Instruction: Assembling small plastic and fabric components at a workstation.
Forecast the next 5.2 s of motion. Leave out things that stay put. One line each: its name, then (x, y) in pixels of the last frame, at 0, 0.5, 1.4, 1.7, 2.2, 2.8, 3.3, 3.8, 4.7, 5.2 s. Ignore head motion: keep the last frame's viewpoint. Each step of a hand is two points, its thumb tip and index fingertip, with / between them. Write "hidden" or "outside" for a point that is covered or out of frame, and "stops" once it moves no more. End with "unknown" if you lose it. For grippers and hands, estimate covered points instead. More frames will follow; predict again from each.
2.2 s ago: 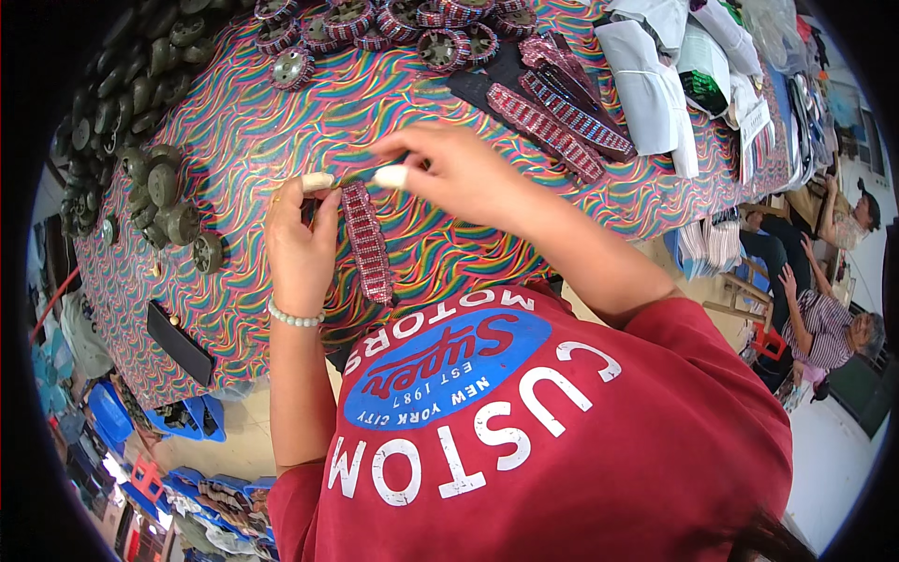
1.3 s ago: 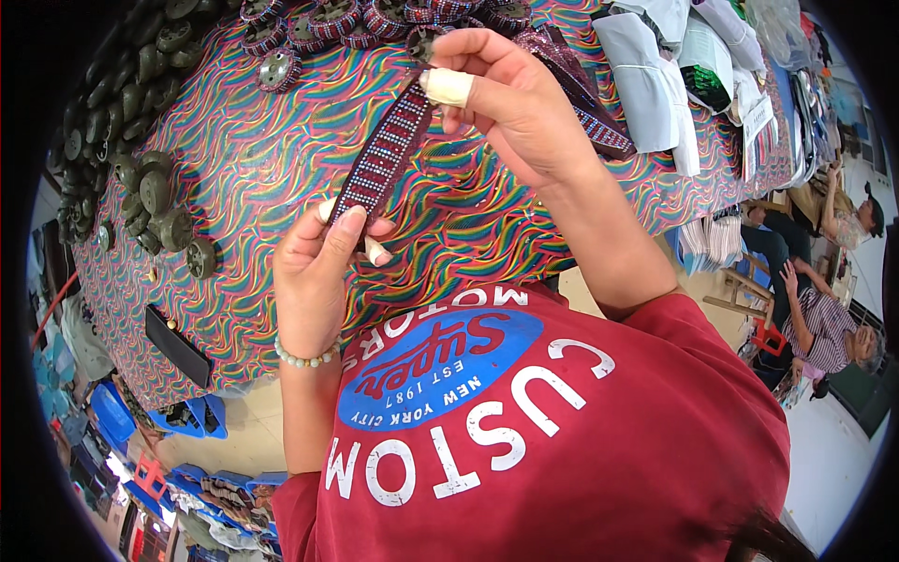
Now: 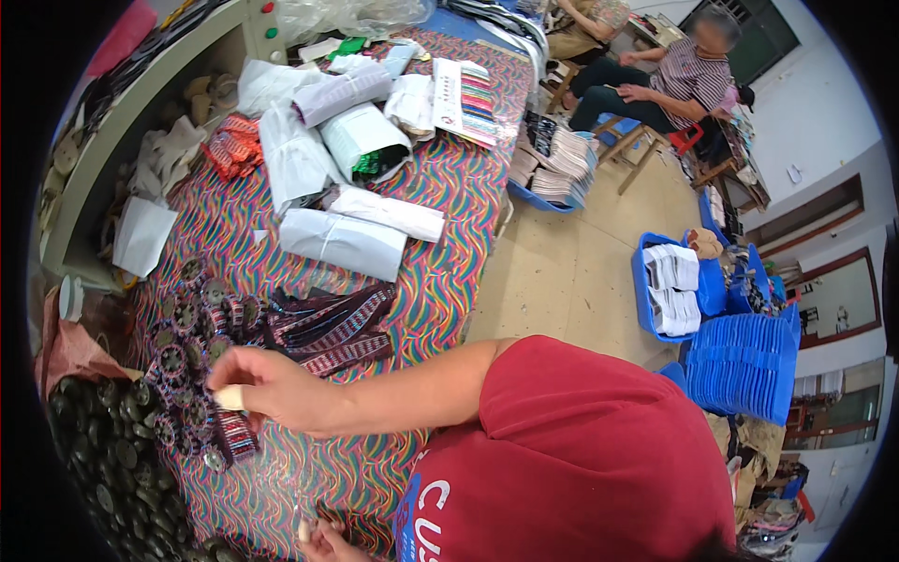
maroon rhinestone fabric strip: (239, 433) (260, 514) outside (241, 556) (265, 520) (315, 544) (291, 507) (317, 498) (247, 372) (267, 461)
olive round plastic base: outside outside outside outside outside outside outside outside outside (316, 517)
left hand: (321, 526)/(303, 519) (269, 514)/(272, 491) outside/(222, 552) outside/(229, 543) outside/(250, 513) outside/(242, 549) (304, 514)/(297, 503) (320, 503)/(313, 493) (295, 558)/outside (316, 541)/(298, 508)
right hand: (221, 403)/(215, 395) (261, 492)/(230, 461) (302, 542)/(280, 527) (295, 525)/(290, 521) (292, 503)/(282, 503) (299, 506)/(294, 516) (292, 478)/(273, 483) (305, 474)/(294, 470) (219, 352)/(189, 371) (259, 490)/(258, 491)

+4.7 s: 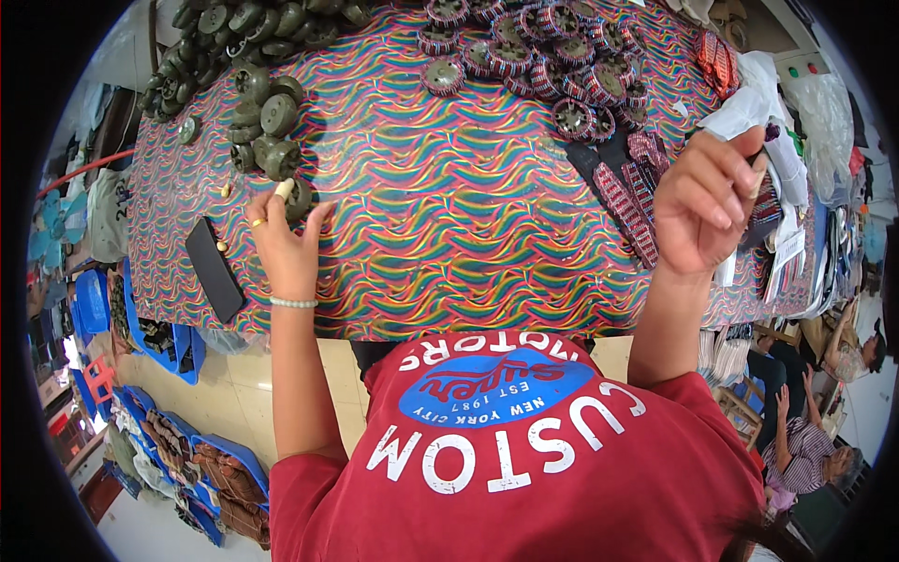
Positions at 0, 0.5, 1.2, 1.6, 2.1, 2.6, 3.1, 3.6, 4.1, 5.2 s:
maroon rhinestone fabric strip: (766, 197) (570, 163) (570, 246) (555, 243) (551, 246) (583, 223) (559, 201) (530, 200) (503, 255) (495, 250)
olive round plastic base: (295, 198) (505, 235) (480, 227) (471, 229) (472, 230) (483, 234) (479, 220) (483, 237) (488, 239) (494, 235)
left hand: (319, 200)/(283, 180) (449, 239)/(478, 204) (451, 251)/(443, 194) (443, 252)/(432, 196) (445, 257)/(439, 200) (471, 274)/(443, 194) (465, 247)/(445, 174) (488, 287)/(459, 188) (503, 291)/(466, 188) (502, 274)/(473, 190)
right hand: (762, 159)/(764, 132) (523, 151)/(502, 146) (515, 265)/(508, 242) (508, 257)/(507, 244) (495, 261)/(499, 244) (535, 241)/(520, 233) (520, 217)/(506, 197) (515, 211)/(496, 192) (522, 227)/(511, 208) (510, 216)/(499, 211)

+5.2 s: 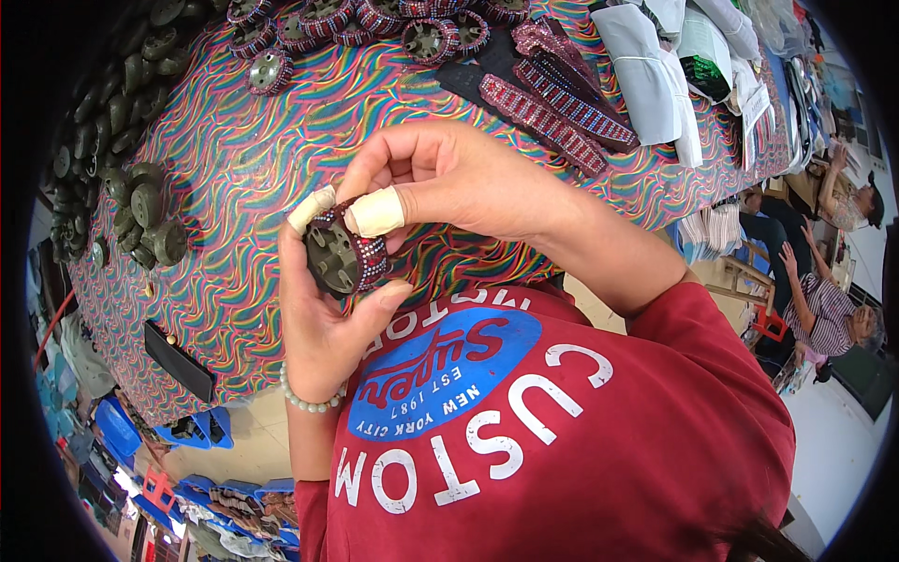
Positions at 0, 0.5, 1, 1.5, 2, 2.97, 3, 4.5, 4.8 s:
maroon rhinestone fabric strip: (368, 253) (367, 259) (339, 217) (365, 231) (367, 221) (318, 204) (314, 202) (337, 255) (350, 203)
olive round plastic base: (337, 254) (338, 265) (332, 250) (347, 267) (361, 253) (342, 225) (340, 221) (357, 267) (347, 243)
left hand: (393, 272)/(323, 191) (399, 288)/(325, 197) (387, 255)/(303, 171) (249, 222)/(339, 183) (341, 223)/(394, 202) (268, 215)/(326, 183) (264, 221)/(315, 179) (312, 225)/(363, 214) (415, 275)/(280, 191)
right hand: (356, 214)/(350, 208) (363, 219)/(354, 216) (381, 217)/(329, 176) (386, 293)/(308, 205) (392, 292)/(342, 175) (339, 166)/(309, 182) (335, 154)/(307, 170) (365, 237)/(321, 213) (378, 256)/(352, 253)

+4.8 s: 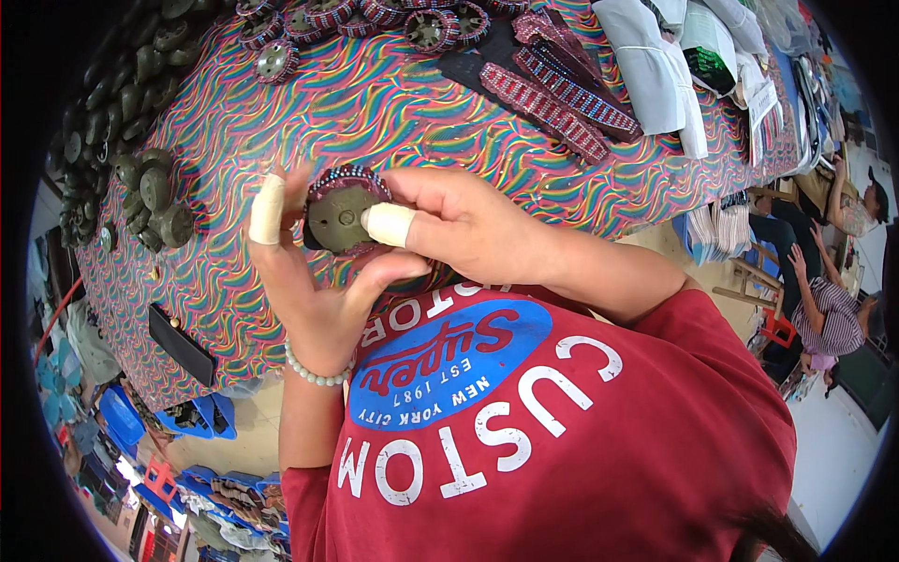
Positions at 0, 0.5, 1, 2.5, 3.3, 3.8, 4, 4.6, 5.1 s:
maroon rhinestone fabric strip: (348, 178) (364, 260) (352, 187) (362, 217) (371, 100) hidden hidden hidden hidden
olive round plastic base: (344, 218) (349, 236) (346, 220) (369, 248) (357, 121) hidden hidden hidden hidden
bundle of maroon rhinestone strips: (562, 53) (562, 53) (562, 53) (562, 53) (562, 53) (562, 53) (554, 53) (459, 1) (461, 11)
left hand: (412, 253)/(280, 165) (398, 262)/(338, 162) (307, 211)/(318, 160) (400, 265)/(365, 172) (402, 148)/(348, 64) (505, 135)/(524, 93) (512, 135)/(536, 91) (519, 135)/(536, 87) (512, 127)/(521, 77)
right hand: (373, 229)/(349, 229) (366, 224)/(358, 260) (374, 235)/(367, 238) (395, 199)/(374, 255) (565, 175)/(553, 136) (606, 129)/(634, 88) (539, 101)/(578, 73) (461, 65)/(498, 20) (473, 54)/(503, 25)

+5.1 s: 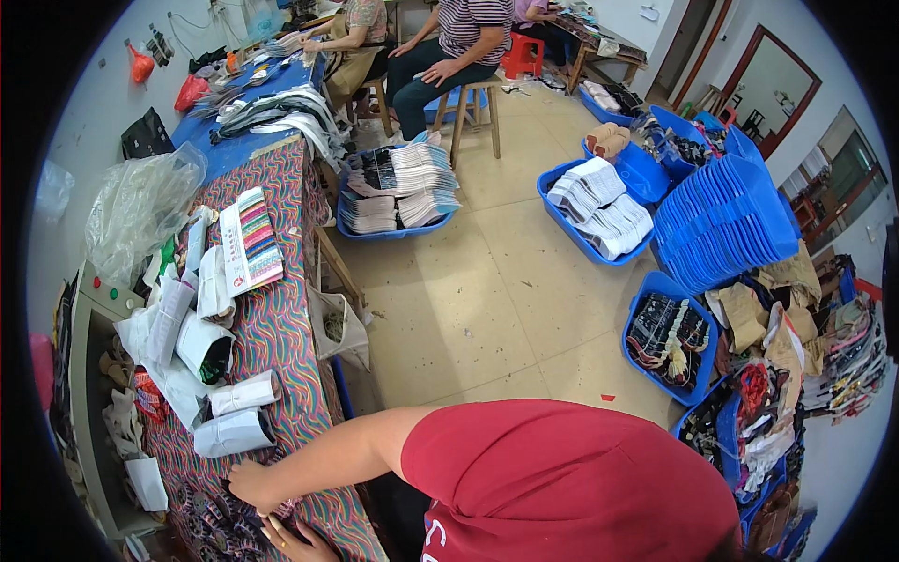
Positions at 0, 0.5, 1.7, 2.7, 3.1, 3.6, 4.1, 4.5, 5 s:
bundle of maroon rhinestone strips: (242, 511) (260, 448) outside outside outside outside (312, 535) outside outside
bundle of black-backed rhinestone strips: hidden (270, 453) outside outside outside outside outside outside outside
left hand: (297, 520)/(267, 514) (297, 513)/(272, 507) outside outside outside outside outside outside outside
right hand: (266, 511)/(245, 488) (229, 466)/(222, 444) outside outside outside outside (277, 507)/(243, 507) outside outside

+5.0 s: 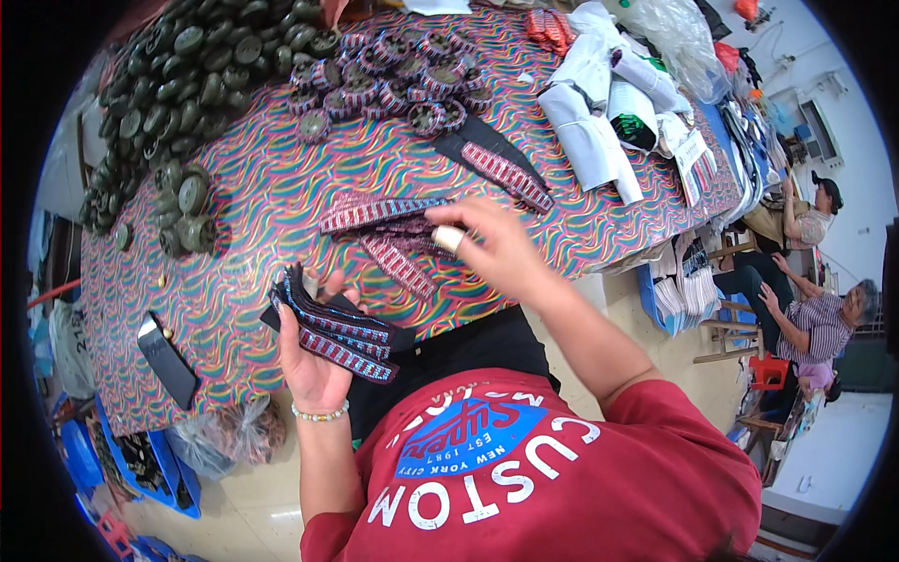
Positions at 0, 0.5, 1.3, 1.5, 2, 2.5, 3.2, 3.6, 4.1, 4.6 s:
bundle of maroon rhinestone strips: (393, 229) (380, 234) (360, 241) (371, 242) (388, 245) (408, 250) (374, 209) (389, 205) stops
bundle of black-backed rhinestone strips: (337, 330) (403, 328) (404, 329) (418, 328) (423, 327) (417, 329) (381, 329) (378, 317) (386, 310) (422, 343)
left hand: (276, 310)/(310, 272) (361, 285)/(388, 257) (358, 288)/(388, 264) (377, 284)/(409, 263) (398, 278)/(438, 267) (366, 283)/(418, 256) (323, 296)/(369, 254) (331, 293)/(366, 238) (339, 339)/(341, 287) (438, 410)/(396, 287)
right hand: (445, 240)/(435, 215) (389, 227)/(395, 201) (363, 255)/(368, 217) (370, 252)/(376, 214) (350, 238)/(362, 200) (408, 241)/(392, 235) (392, 160)/(383, 128) (413, 324)/(393, 295) (421, 237)/(406, 247) (454, 240)/(432, 242)

